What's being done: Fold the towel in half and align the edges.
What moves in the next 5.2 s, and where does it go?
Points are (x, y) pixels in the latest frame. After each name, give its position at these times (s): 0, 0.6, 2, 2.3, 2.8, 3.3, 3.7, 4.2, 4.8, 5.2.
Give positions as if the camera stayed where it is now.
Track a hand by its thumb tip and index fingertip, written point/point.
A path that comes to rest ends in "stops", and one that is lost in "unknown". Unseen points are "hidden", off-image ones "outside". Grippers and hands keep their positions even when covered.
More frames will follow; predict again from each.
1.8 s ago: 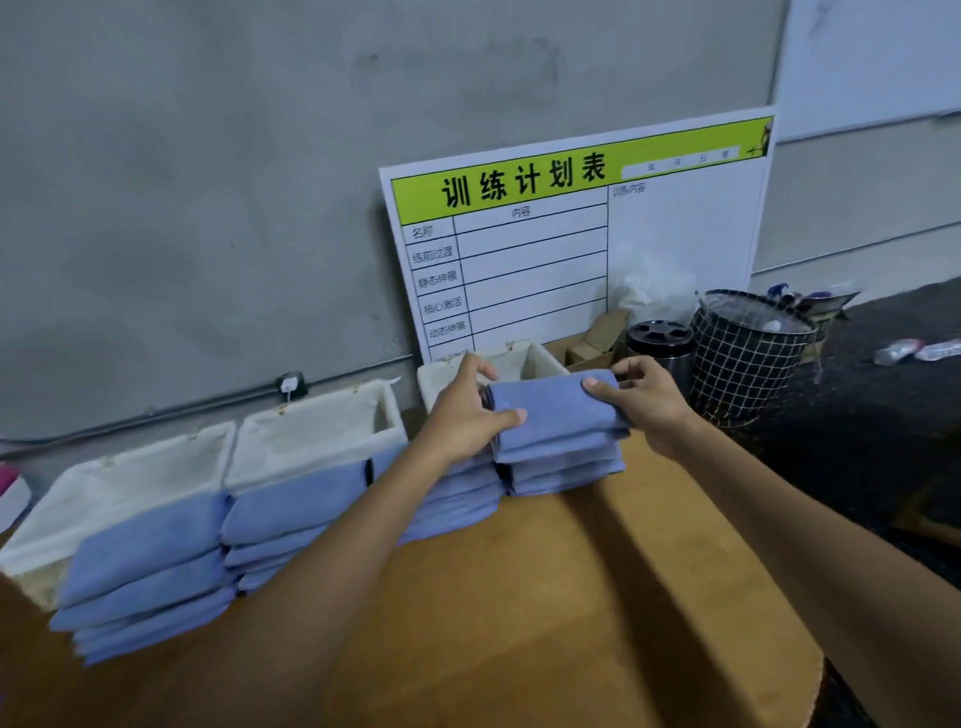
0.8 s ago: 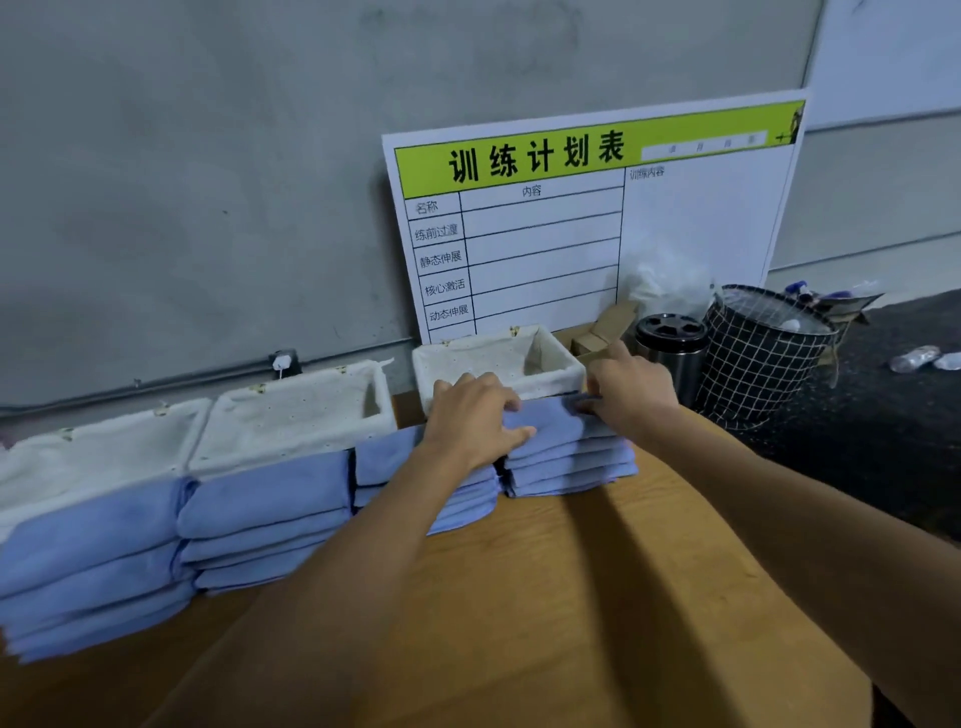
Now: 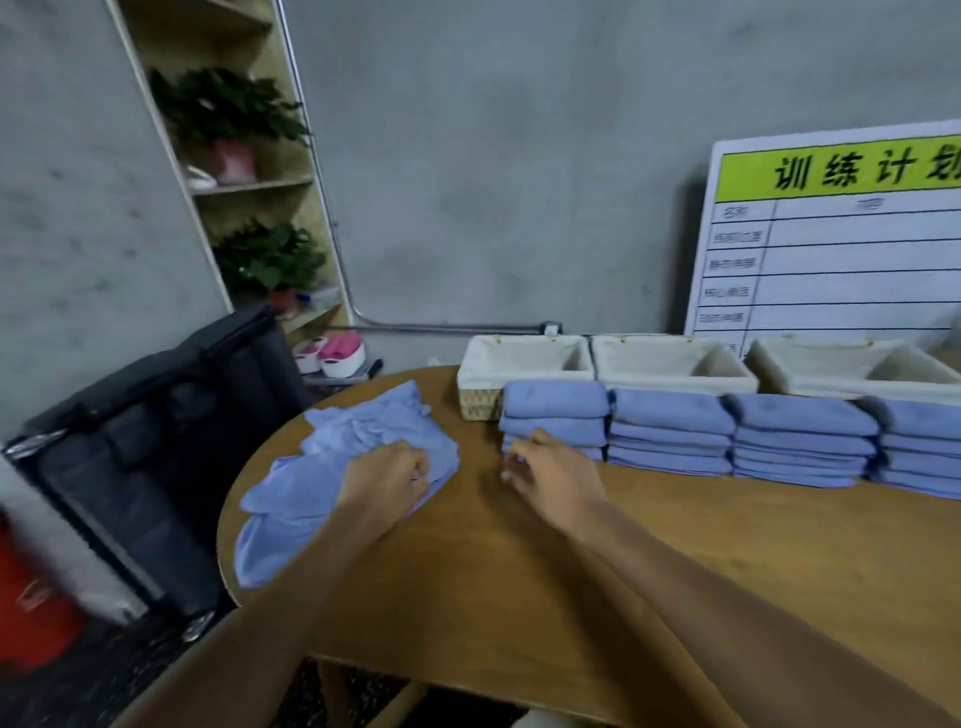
blue towel: (368, 443) (387, 463) (558, 386) (637, 392) (686, 407) (722, 376) (676, 417) (678, 396) (761, 457) (704, 605)
left hand: (415, 474)/(411, 487) (396, 493)/(397, 502) (539, 259)/(509, 289) (609, 234)/(548, 252) (607, 253)/(601, 266) (603, 169)/(598, 194) (578, 232)/(533, 237) (548, 266)/(494, 266) (502, 262)/(470, 266) (548, 451)/(524, 451)
right hand: (502, 467)/(512, 461) (429, 450)/(446, 466) (634, 262)/(639, 315) (739, 239)/(792, 280) (770, 262)/(832, 289) (825, 253)/(940, 278) (875, 258)/outside (905, 303)/outside outside (822, 444)/(893, 464)

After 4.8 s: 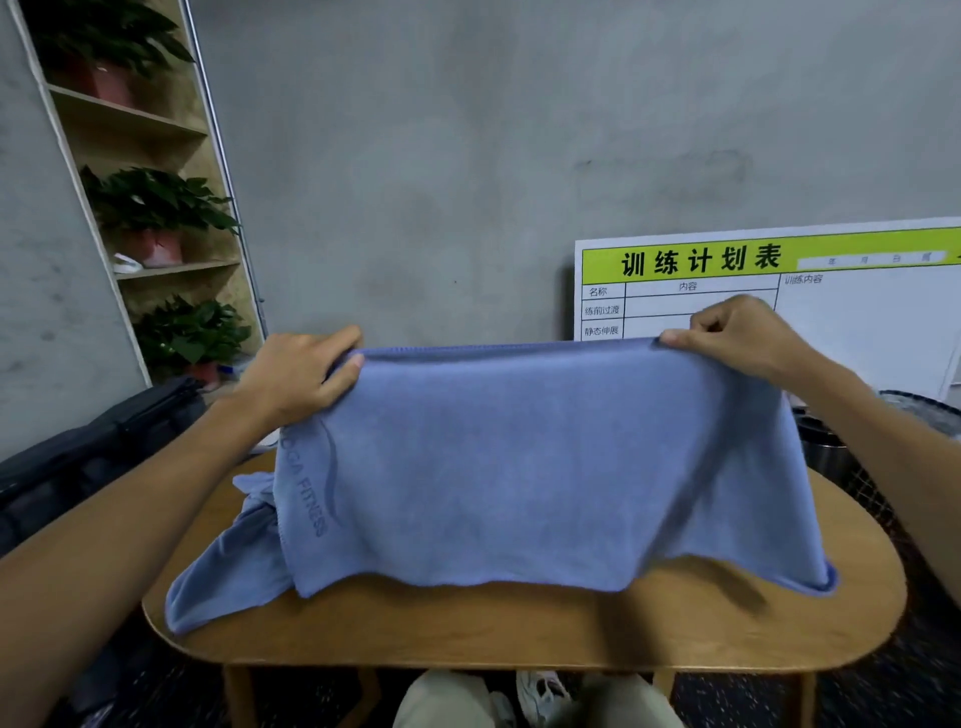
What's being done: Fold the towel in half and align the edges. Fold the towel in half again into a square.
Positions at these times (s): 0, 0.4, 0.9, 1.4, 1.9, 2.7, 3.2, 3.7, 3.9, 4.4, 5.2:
blue towel: (533, 465) (542, 576) (550, 600) (557, 597) (549, 596) (546, 600) (548, 593) (536, 569) (548, 591) (540, 559) (529, 561)
left hand: (359, 357)/(341, 360) (426, 483)/(410, 486) (432, 524)/(428, 520) (426, 520)/(420, 503) (396, 517)/(396, 507) (411, 505)/(404, 503) (407, 497)/(403, 494) (399, 475)/(387, 488) (407, 556)/(384, 560) (396, 521)/(386, 528) (366, 586)/(367, 586)
right hand: (658, 334)/(723, 347) (609, 462)/(651, 471) (617, 502)/(629, 503) (625, 513)/(626, 495) (625, 514)/(626, 496) (622, 502)/(629, 500) (625, 479)/(631, 491) (633, 476)/(644, 485) (638, 552)/(651, 544) (627, 510)/(637, 511) (647, 567)/(656, 573)

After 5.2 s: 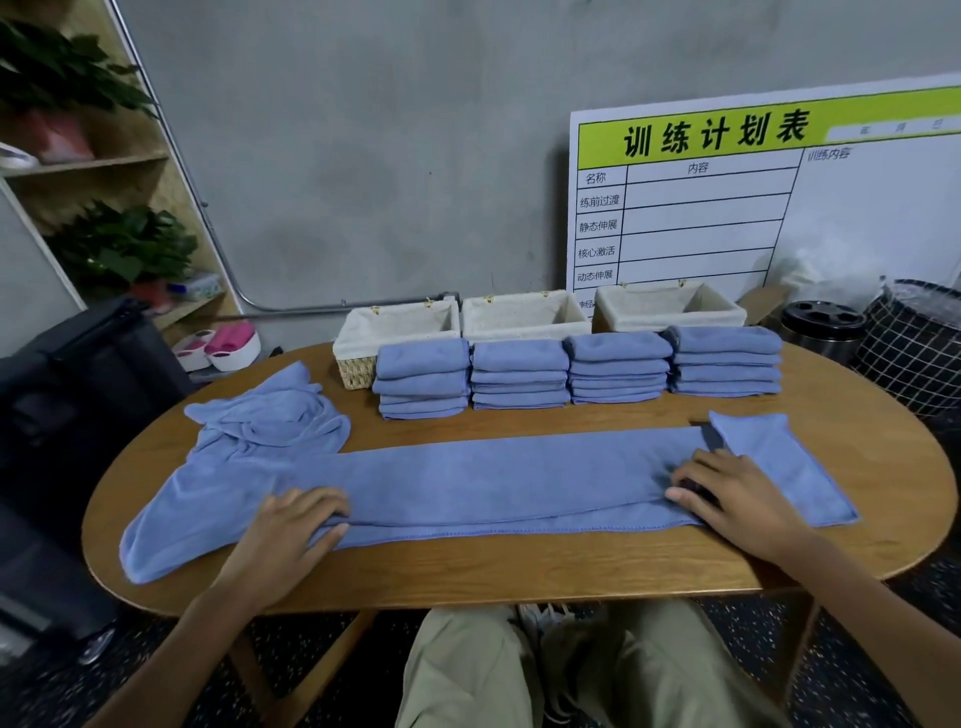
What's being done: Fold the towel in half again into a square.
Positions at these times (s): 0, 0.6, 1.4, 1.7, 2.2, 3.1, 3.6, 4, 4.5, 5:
blue towel: (533, 483) (560, 483) (518, 486) (515, 486) (513, 489) (543, 493) (546, 494) (563, 492) (530, 485) (532, 489)
left hand: (344, 522)/(347, 520) (420, 487)/(411, 455) (317, 542)/(319, 535) (308, 534)/(311, 535) (303, 540)/(291, 555) (449, 484)/(435, 448) (445, 492)/(433, 458) (538, 487)/(530, 455) (678, 500)/(675, 491) (696, 500)/(682, 506)
right hand: (671, 484)/(677, 487) (475, 462)/(482, 448) (455, 532)/(462, 519) (451, 525)/(459, 522) (456, 532)/(465, 533) (537, 480)/(541, 441) (633, 483)/(633, 442) (656, 485)/(659, 445) (764, 486)/(735, 463) (814, 500)/(794, 485)

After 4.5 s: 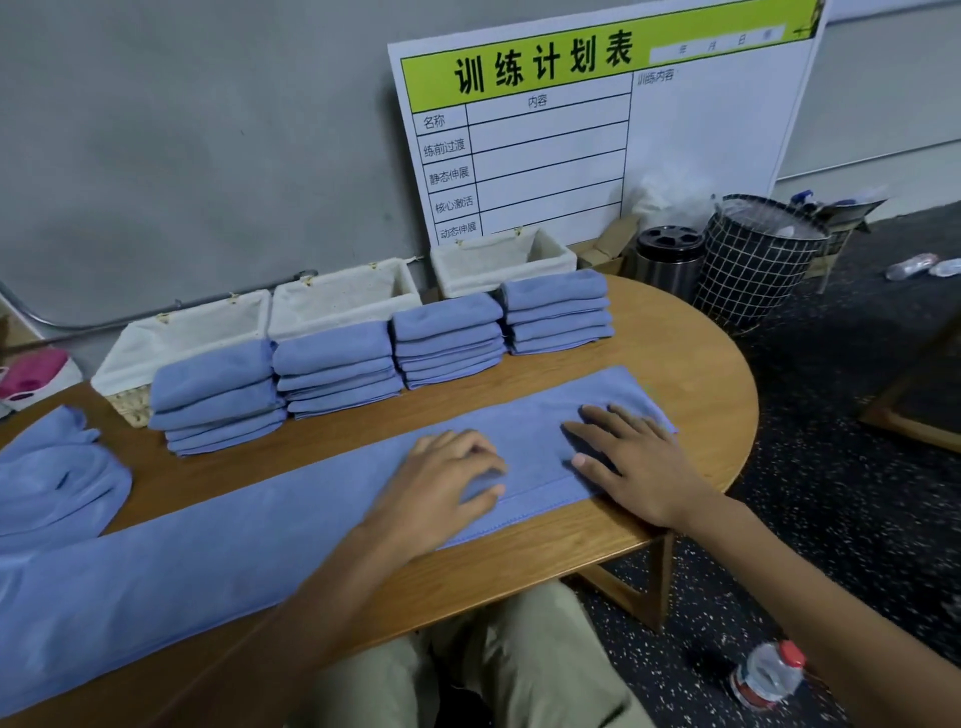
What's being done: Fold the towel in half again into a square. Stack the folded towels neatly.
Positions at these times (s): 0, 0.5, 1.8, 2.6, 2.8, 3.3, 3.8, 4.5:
blue towel: (338, 510) (345, 512) (348, 514) (383, 503) (380, 502) (398, 507) (377, 514) (375, 513)
left hand: (503, 485)/(506, 471) (522, 479)/(514, 486) (530, 501)/(520, 507) (447, 500)/(432, 441) (412, 527)/(402, 464) (371, 510)/(366, 461) (281, 549)/(289, 488) (191, 581)/(192, 518)
right hand: (578, 453)/(566, 423) (640, 445)/(622, 433) (662, 468)/(645, 460) (578, 426)/(568, 388) (586, 427)/(568, 386) (516, 429)/(512, 393) (462, 459)/(457, 417) (465, 459)/(457, 420)

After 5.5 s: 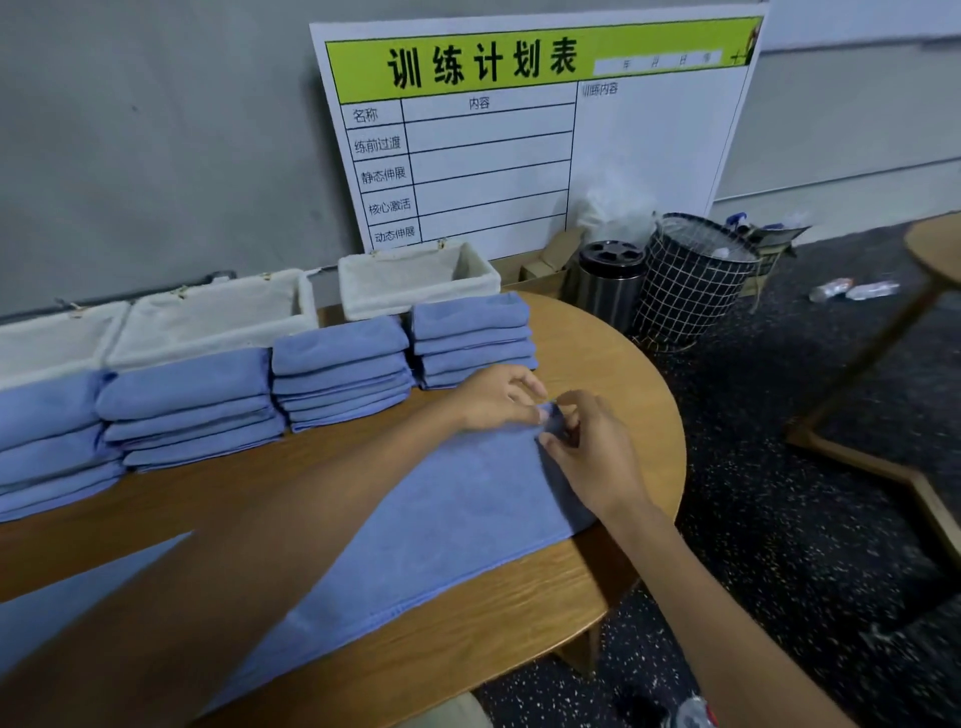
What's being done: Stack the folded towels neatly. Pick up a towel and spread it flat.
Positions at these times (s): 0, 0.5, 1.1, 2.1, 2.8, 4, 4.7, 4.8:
blue towel: (360, 570) (353, 553) (136, 641) outside (63, 661) (346, 543) (195, 575) (158, 590)
left hand: (547, 418)/(541, 402) (513, 374)/(520, 356) (67, 321)/(186, 366) outside outside (463, 419)/(471, 401) (148, 336)/(244, 367) (79, 351)/(189, 384)
right hand: (544, 435)/(554, 409) (566, 431)/(576, 447) (150, 500)/(167, 518) outside (206, 541)/(272, 502) (448, 457)/(477, 401) (227, 537)/(223, 473) (154, 569)/(130, 503)

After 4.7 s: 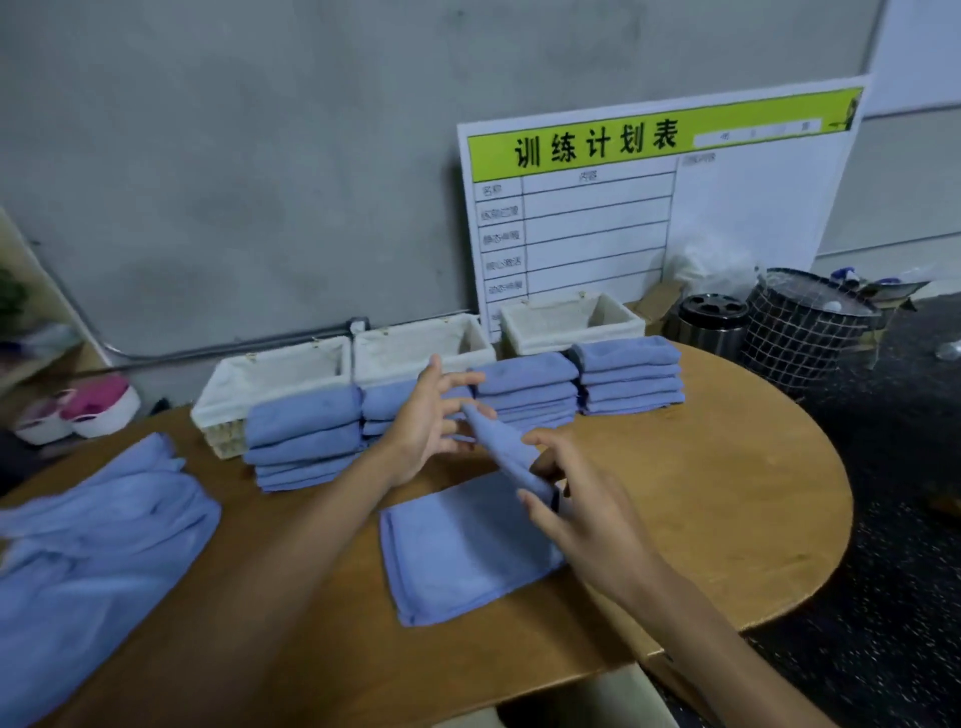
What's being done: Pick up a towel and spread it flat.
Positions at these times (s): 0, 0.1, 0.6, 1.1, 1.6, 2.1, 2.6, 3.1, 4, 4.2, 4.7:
blue towel: (480, 525) (458, 532) (449, 540) (463, 536) (436, 489) (432, 528) (387, 535) (210, 551) (190, 499) (198, 489) (199, 478)
left hand: (437, 357)/(487, 383) (400, 364)/(451, 392) (435, 483)/(430, 472) (450, 480)/(440, 446) (398, 440)/(397, 427) (392, 517)/(396, 496) (362, 534)/(363, 511) (174, 558)/(167, 535) (166, 497)/(161, 476) (174, 484)/(168, 465) (177, 471)/(175, 455)
right hand: (523, 493)/(521, 447) (474, 510)/(467, 461) (459, 522)/(470, 514) (503, 512)/(521, 499) (457, 420)/(456, 413) (478, 479)/(468, 488) (412, 524)/(405, 508) (246, 541)/(243, 518) (223, 488)/(245, 448) (227, 479)/(245, 435) (240, 473)/(243, 436)

